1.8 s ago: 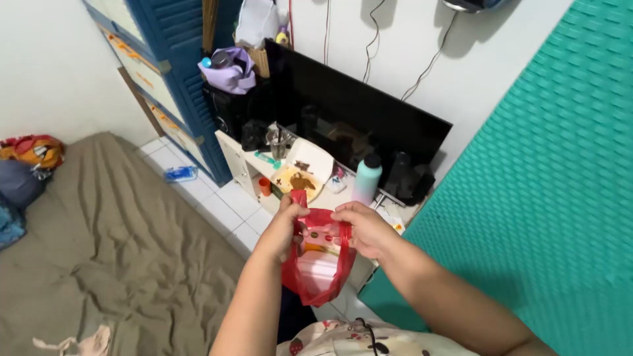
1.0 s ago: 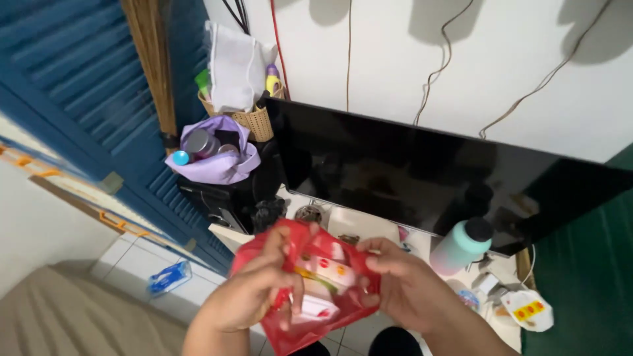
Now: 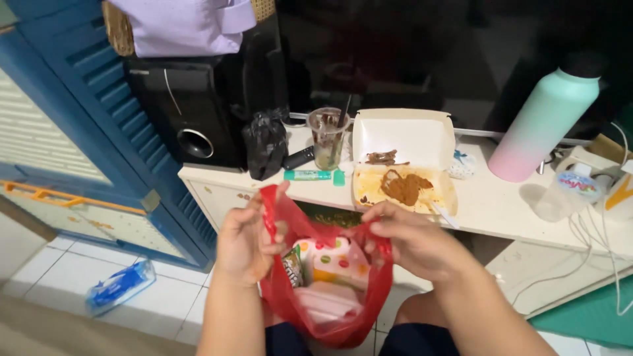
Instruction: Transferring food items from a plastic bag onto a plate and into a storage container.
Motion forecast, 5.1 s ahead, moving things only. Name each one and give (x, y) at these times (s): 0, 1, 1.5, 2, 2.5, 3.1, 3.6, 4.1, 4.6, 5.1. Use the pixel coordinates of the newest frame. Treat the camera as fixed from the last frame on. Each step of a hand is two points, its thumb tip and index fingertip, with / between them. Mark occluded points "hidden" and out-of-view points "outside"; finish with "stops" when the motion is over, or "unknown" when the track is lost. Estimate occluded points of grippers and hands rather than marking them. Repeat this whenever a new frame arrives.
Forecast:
red plastic bag: (326, 282) (326, 254) (350, 244) (328, 260) (329, 255) (333, 249) (331, 259) (333, 264) (331, 265) (363, 259)
left hand: (248, 209)/(271, 188) (260, 205)/(288, 194) (254, 216)/(302, 205) (253, 211)/(297, 208) (251, 210)/(298, 207) (250, 209)/(296, 203) (254, 209)/(298, 202) (265, 206)/(297, 208) (274, 209)/(303, 212) (304, 196)/(331, 203)
right hand: (375, 227)/(368, 220) (326, 156)/(356, 135) (292, 275)/(292, 229) (350, 174)/(340, 170) (341, 173)/(343, 173) (335, 158)/(333, 156) (313, 267)/(293, 262) (335, 188)/(331, 173) (328, 186)/(321, 165) (438, 150)/(435, 143)

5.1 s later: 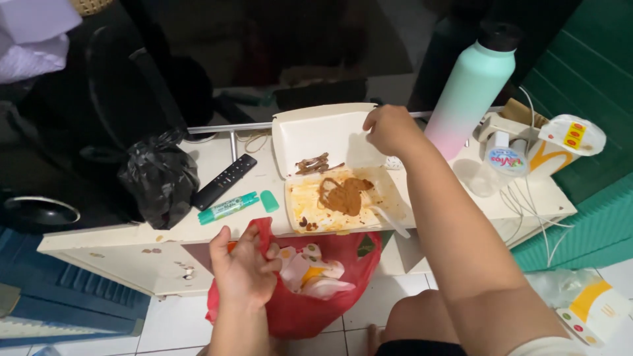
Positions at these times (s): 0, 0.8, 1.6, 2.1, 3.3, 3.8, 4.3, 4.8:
chicken bones: (315, 164) (307, 169) (312, 158) (281, 253) hidden hidden hidden hidden
left hand: (223, 227)/(260, 223) (226, 224)/(266, 220) (225, 222)/(267, 218) (217, 218)/(259, 218) (219, 216)/(260, 217) (215, 215)/(262, 216) (227, 213)/(275, 214) (236, 216)/(274, 219)
right hand: (370, 137)/(366, 129) (321, 183)/(316, 168) (322, 169)/(320, 157) (302, 258)/(299, 260) (314, 212)/(310, 207) (311, 226)/(315, 221) (305, 248)/(302, 249) (404, 144)/(406, 121)

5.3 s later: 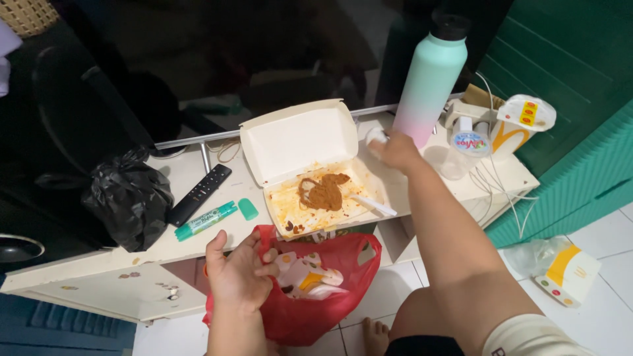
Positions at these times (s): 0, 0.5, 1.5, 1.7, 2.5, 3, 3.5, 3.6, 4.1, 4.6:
red plastic bag: (307, 287) (312, 281) (306, 319) (295, 310) (297, 295) (299, 300) (314, 307) (321, 311) (341, 306) (340, 304)
rice ball in patterned paper: (375, 137) (379, 155) (386, 162) stops
clear water cup with printed lid: (465, 150) (465, 150) (465, 150) (465, 150) (465, 150) (465, 150) (465, 150) (465, 150) (470, 131) (404, 143)
left hand: (220, 230)/(261, 231) (227, 232)/(264, 232) (213, 252)/(256, 243) (203, 255)/(245, 249) (183, 247)/(223, 246) (239, 241)/(223, 240) (257, 283)/(258, 258) (263, 284)/(266, 258) (285, 272)/(285, 248) (296, 235)/(292, 234)
right hand: (370, 150)/(382, 131) (392, 140)/(391, 153) (280, 303)/(261, 292) (307, 295)/(302, 284) (342, 262)/(342, 252) (320, 263)/(324, 252) (339, 273)/(333, 261) (361, 240)/(357, 233) (439, 146)/(464, 122) (392, 157)/(411, 129)

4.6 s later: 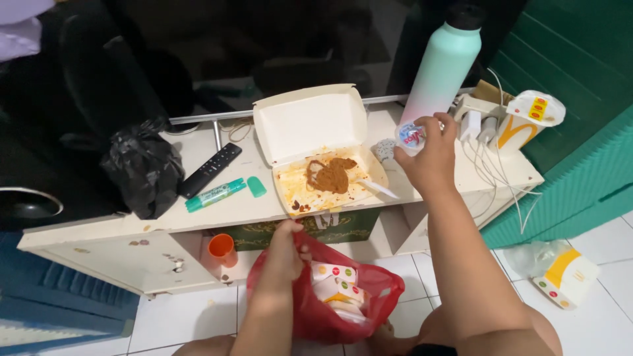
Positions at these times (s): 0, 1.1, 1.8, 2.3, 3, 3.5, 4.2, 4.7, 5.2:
red plastic bag: (338, 295) (334, 285) (335, 280) (327, 302) (309, 301) (310, 303) (308, 301) (307, 307) (299, 310)
clear water cup with printed lid: (411, 137) (341, 247) stops
McDonald's paper cup: (527, 120) (527, 120) (544, 98) (311, 251) hidden hidden hidden hidden hidden
green tube: (216, 195) (216, 195) (216, 195) (216, 195) (216, 195) (214, 202) (231, 231) (248, 219) (262, 213)
small green cap: (256, 186) (256, 186) (256, 186) (256, 186) hidden hidden hidden (277, 188) (275, 174)
left hand: (299, 225)/(295, 224) (276, 228)/(286, 219) (272, 223)/(282, 216) (270, 232)/(278, 228) (232, 234)/(236, 237) (238, 229)/(239, 233) (220, 227)/(233, 224) (233, 227)/(243, 217) (246, 231)/(254, 215)
right hand: (398, 152)/(419, 125) (466, 148)/(497, 142) (510, 107)/(566, 101) (302, 275)/(315, 247) (240, 193)/(244, 170) (230, 209)/(228, 192) (258, 219)/(236, 215) (266, 192)/(266, 185) (268, 175)/(265, 164)

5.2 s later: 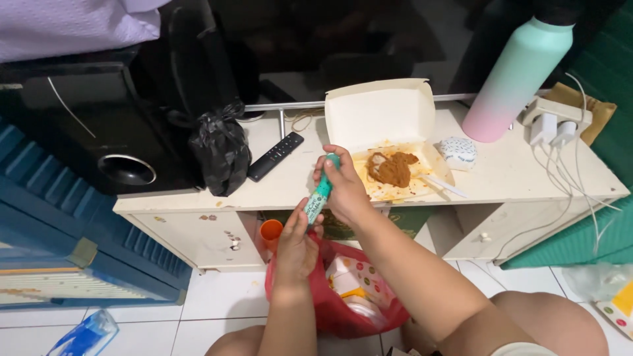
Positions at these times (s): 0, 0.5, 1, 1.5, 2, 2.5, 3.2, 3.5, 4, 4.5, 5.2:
red plastic bag: (346, 292) (343, 290) (347, 292) (332, 277) (357, 296) (361, 288) (395, 285) (405, 287) (381, 274) (392, 284) (406, 274)
green tube: (319, 196) (316, 201) (263, 74) outside hidden hidden hidden hidden hidden hidden hidden
small green cap: (333, 160) (328, 175) (309, 45) hidden hidden hidden hidden hidden hidden hidden hidden
left hand: (301, 212)/(307, 199) (302, 214)/(309, 202) (319, 216)/(310, 210) (318, 228)/(310, 222) (324, 232)/(318, 223) (329, 208)/(329, 208) (373, 208)/(372, 214) (359, 204)/(356, 209) (342, 207)/(342, 212) (348, 213)/(349, 216) (359, 250)/(365, 233)
right hand: (327, 160)/(324, 151) (324, 170)/(318, 175) (300, 37)/(304, 46) outside (270, 36)/(280, 34) (376, 254)/(375, 253) (456, 209)/(479, 194) (439, 262)/(449, 246) (437, 267)/(438, 265) (443, 281)/(444, 278) (469, 226)/(470, 223)

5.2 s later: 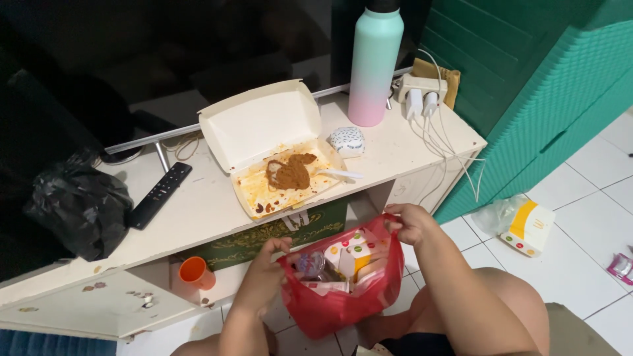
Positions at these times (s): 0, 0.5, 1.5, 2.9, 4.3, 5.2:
red plastic bag: (341, 277) (347, 279) (324, 290) hidden hidden hidden
white and yellow McDonald's box: (528, 227) (528, 227) (528, 227) (528, 227) (528, 227) (552, 252)
clear plastic bag: (497, 216) (497, 216) (497, 216) (497, 216) (487, 232) (508, 242)
left hand: (288, 270)/(289, 251) (307, 265)/(306, 249) (295, 259)/(280, 250) (501, 231)/(496, 198) (470, 232)/(461, 208) (473, 238)/(462, 221)
right hand: (386, 211)/(387, 207) (373, 216)/(371, 216) (354, 213)/(361, 213) (522, 199)/(525, 200) (481, 238)/(489, 224) (520, 251)/(573, 260)

